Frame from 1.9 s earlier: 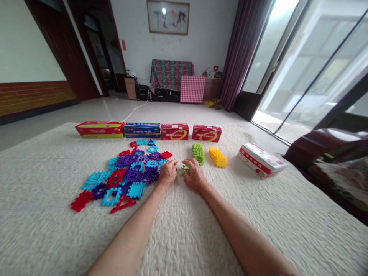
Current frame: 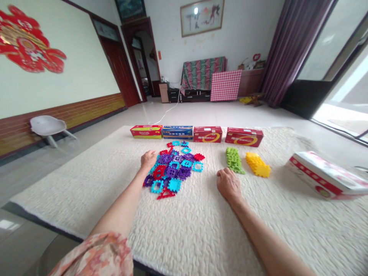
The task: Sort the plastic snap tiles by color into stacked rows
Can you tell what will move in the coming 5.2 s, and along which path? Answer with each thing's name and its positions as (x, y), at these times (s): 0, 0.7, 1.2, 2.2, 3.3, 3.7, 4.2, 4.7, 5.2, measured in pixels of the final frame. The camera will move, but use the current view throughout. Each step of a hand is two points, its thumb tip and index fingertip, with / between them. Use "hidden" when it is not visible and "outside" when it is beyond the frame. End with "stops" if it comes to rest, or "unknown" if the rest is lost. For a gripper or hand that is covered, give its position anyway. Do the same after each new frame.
pile of mixed snap tiles: (172, 167) (177, 170) (184, 168) (176, 169) (178, 171) stops
left hand: (155, 154)/(157, 152) (170, 159)/(169, 155) (180, 154)/(183, 151) (199, 172)/(204, 167) unknown
right hand: (221, 175)/(217, 176) (220, 175)/(217, 176) (220, 175)/(217, 175) (221, 175)/(217, 175) (205, 166)/(207, 155) (200, 164)/(200, 157) (198, 162)/(196, 160) stops

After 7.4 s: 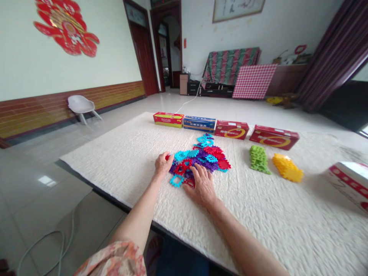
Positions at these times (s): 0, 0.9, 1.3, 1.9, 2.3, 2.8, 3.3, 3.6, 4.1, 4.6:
red square frame tile: (183, 167) (183, 167) (183, 167) (183, 167) (178, 180) (189, 169) (197, 167) (203, 163) (219, 158) (234, 163)
solid red square tile: (167, 158) (179, 150) (186, 152) (196, 154) stops
left hand: (172, 155)/(170, 153) (187, 149)/(184, 147) (201, 138)/(197, 137) (177, 149)/(178, 148) (178, 160)/(181, 159) (187, 151)/(189, 149) (183, 145)/(185, 143) (187, 147)/(190, 144) (193, 148)/(196, 146) (227, 161)/(230, 156)
right hand: (186, 184)/(189, 167) (191, 171)/(186, 165) (204, 156)/(203, 150) (179, 186)/(177, 173) (179, 186)/(175, 178) (190, 171)/(186, 168) (197, 165)/(194, 163) (203, 162)/(199, 159) (219, 160)/(215, 157) (237, 161)/(237, 157)

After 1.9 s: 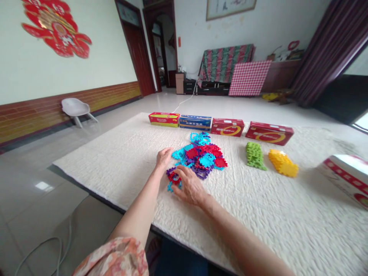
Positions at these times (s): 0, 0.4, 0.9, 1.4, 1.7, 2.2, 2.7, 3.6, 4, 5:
red square frame tile: (173, 176) (175, 180) (187, 168) (197, 165) (202, 161) (217, 157) (231, 159) (229, 160) (228, 160) (225, 158)
left hand: (173, 148)/(174, 148) (174, 160)/(178, 159) (183, 150)/(185, 149) (179, 145)/(181, 142) (183, 146)/(186, 143) (188, 147)/(192, 144) (224, 158)/(226, 153) (219, 159)/(220, 159) (219, 159)/(219, 159) (216, 151)/(218, 153)
right hand: (175, 186)/(173, 173) (175, 187)/(171, 178) (186, 171)/(182, 168) (193, 164)/(190, 163) (199, 161)/(195, 158) (215, 158)/(211, 155) (233, 158)/(234, 154) (229, 163)/(230, 156) (227, 163)/(227, 158) (226, 165)/(223, 156)

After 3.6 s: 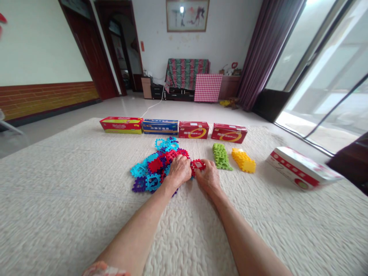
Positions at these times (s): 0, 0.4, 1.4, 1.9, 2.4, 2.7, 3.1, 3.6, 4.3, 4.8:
red square frame tile: (198, 166) (197, 166) (193, 165) (194, 161) (202, 146) stops
red window-pattern tile: hidden hidden hidden hidden hidden hidden hidden (181, 153) (181, 154) (189, 148)
left hand: (188, 166)/(189, 166) (188, 166)/(188, 166) (184, 158)/(186, 159) (189, 161)/(191, 163) (191, 165)/(192, 169) (192, 165)/(193, 168) (190, 162)/(193, 164) (177, 152)/(179, 150) (172, 157)/(172, 154) (187, 153)/(183, 145)
right hand: (198, 169)/(199, 161) (196, 169)/(196, 163) (195, 172)/(192, 162) (193, 168)/(194, 164) (201, 151)/(201, 144) (201, 150)/(200, 143) (193, 153)/(188, 151) (186, 157)/(183, 151) (187, 158)/(183, 151) (192, 152)/(190, 145)

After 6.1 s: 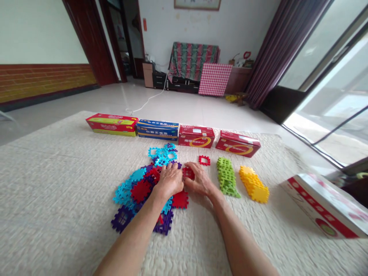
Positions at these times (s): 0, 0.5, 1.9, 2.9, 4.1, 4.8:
red window-pattern tile: (188, 173) (197, 161) (202, 162) stops
red tile with rounded opening: hidden hidden hidden hidden (153, 158) (171, 166)
left hand: (181, 181)/(180, 177) (180, 181)/(180, 179) (178, 180)/(179, 177) (150, 165)/(150, 168) (150, 154)/(155, 151) (170, 160)/(167, 165)
right hand: (188, 179)/(183, 167) (195, 167)/(192, 157) (191, 172)/(184, 166) (182, 174)/(176, 171) (181, 174)/(173, 170) (179, 170)/(173, 167)

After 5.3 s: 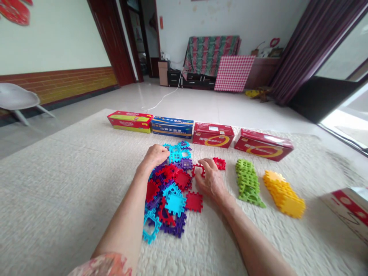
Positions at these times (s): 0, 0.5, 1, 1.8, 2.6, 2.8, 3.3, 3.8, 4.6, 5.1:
red tile with rounded opening: (198, 171) (202, 167) (217, 162) (219, 164) (219, 164) (219, 164) (219, 164) (219, 164) (219, 164) hidden
solid red square tile: (182, 180) (182, 180) (182, 180) (182, 180) (183, 179) (185, 180) (198, 180) (202, 184) (202, 186) (216, 162)
left hand: (167, 154)/(167, 158) (170, 151)/(172, 157) (171, 151)/(173, 156) (152, 165)/(156, 160) (167, 171)/(169, 166) (177, 177)/(179, 169) (179, 178)/(182, 169) stops
right hand: (199, 171)/(196, 163) (203, 172)/(198, 163) (219, 166)/(215, 157) (193, 175)/(190, 171) (183, 187)/(186, 172) (185, 186)/(186, 174) (204, 181)/(202, 182) (211, 193)/(203, 174) (207, 194)/(197, 183) (216, 167)/(213, 159)

